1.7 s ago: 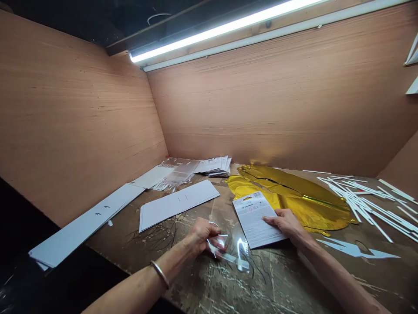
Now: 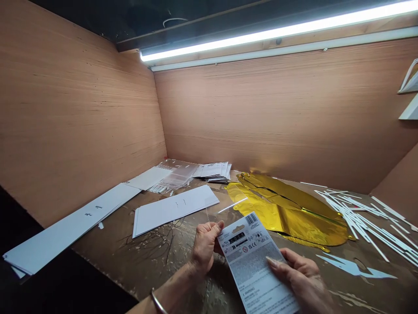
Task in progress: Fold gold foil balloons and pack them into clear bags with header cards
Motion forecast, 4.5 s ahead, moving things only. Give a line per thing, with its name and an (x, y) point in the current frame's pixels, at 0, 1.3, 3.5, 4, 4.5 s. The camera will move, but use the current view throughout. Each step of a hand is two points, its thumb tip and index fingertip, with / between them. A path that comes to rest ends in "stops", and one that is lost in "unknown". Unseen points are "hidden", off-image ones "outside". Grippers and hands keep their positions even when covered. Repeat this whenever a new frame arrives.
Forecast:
printed white header card: (257, 266) (259, 248) (264, 227) hidden hidden
clear plastic bag: (234, 220) (259, 246) (265, 230) hidden hidden
left hand: (224, 221)/(223, 236) (246, 243)/(253, 240) (249, 237)/(248, 240) unknown
right hand: (268, 257)/(265, 260) (274, 264)/(267, 261) unknown

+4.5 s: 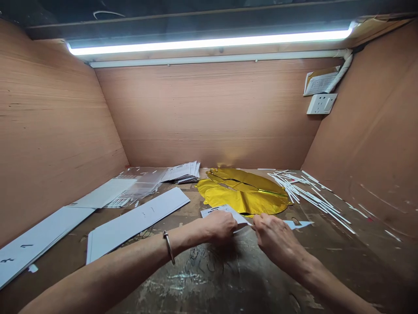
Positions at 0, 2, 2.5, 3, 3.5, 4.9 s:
printed white header card: hidden (222, 240) (222, 241) (221, 242) (219, 247) (173, 172)
clear plastic bag: hidden (224, 247) (224, 246) (222, 245) (219, 248) (173, 172)

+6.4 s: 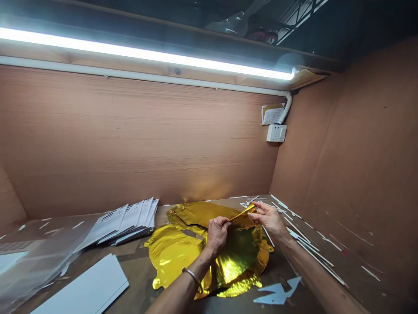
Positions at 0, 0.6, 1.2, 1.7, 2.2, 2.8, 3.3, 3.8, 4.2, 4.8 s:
gold foil balloon: (236, 249) (227, 217) (178, 188) (183, 295) outside outside outside outside outside outside
left hand: (229, 223)/(234, 225) (213, 185)/(215, 191) (163, 227)/(167, 214) (87, 285)/(103, 275) outside outside outside outside outside outside
right hand: (247, 212)/(247, 202) (225, 180)/(224, 179) (143, 111)/(185, 109) outside outside outside outside outside outside outside

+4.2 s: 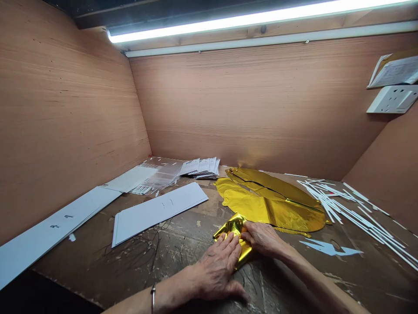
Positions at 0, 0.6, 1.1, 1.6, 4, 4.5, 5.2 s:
gold foil balloon: (234, 235) (241, 233) (241, 237) (242, 234) hidden hidden (238, 252)
printed white header card: (161, 211) (161, 211) (161, 211) (161, 211) (166, 208) (167, 211) (203, 240)
left hand: (251, 299)/(245, 244) (238, 271)/(244, 241) (237, 279)/(241, 254) (229, 230)/(230, 229) (163, 236)/(161, 208) (152, 242)/(153, 233) (174, 244)/(182, 229)
right hand: (244, 232)/(247, 235) (242, 268)/(234, 265) (258, 258)/(251, 261) (257, 243)/(257, 240) unknown

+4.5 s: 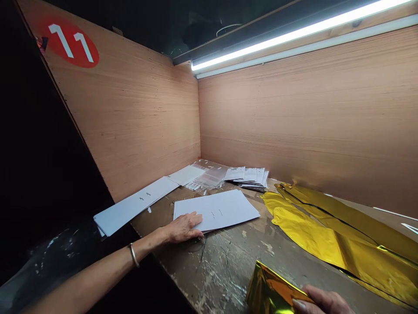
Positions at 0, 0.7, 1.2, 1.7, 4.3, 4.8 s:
printed white header card: (217, 210) (258, 253) (267, 254) (302, 278) (320, 231) (310, 286)
clear plastic bag: hidden hidden hidden hidden (245, 230) (236, 284)
left hand: (203, 234)/(203, 226) (225, 243)/(233, 231) (249, 230)/(250, 227) outside/(292, 261) (234, 208)/(236, 210) (242, 285)/(237, 251)

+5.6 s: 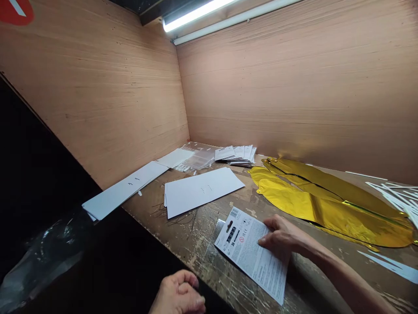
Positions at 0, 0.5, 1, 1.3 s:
printed white header card: (255, 252) (294, 241) (287, 297) (282, 280)
clear plastic bag: (217, 242) (237, 261) (258, 227) (250, 225)
left hand: (207, 289)/(198, 283) (238, 256)/(235, 265) (254, 228)/(250, 239) (245, 228)/(244, 240)
right hand: (262, 243)/(261, 242) (304, 230)/(295, 232) outside/(308, 304) (307, 292)/(296, 281)

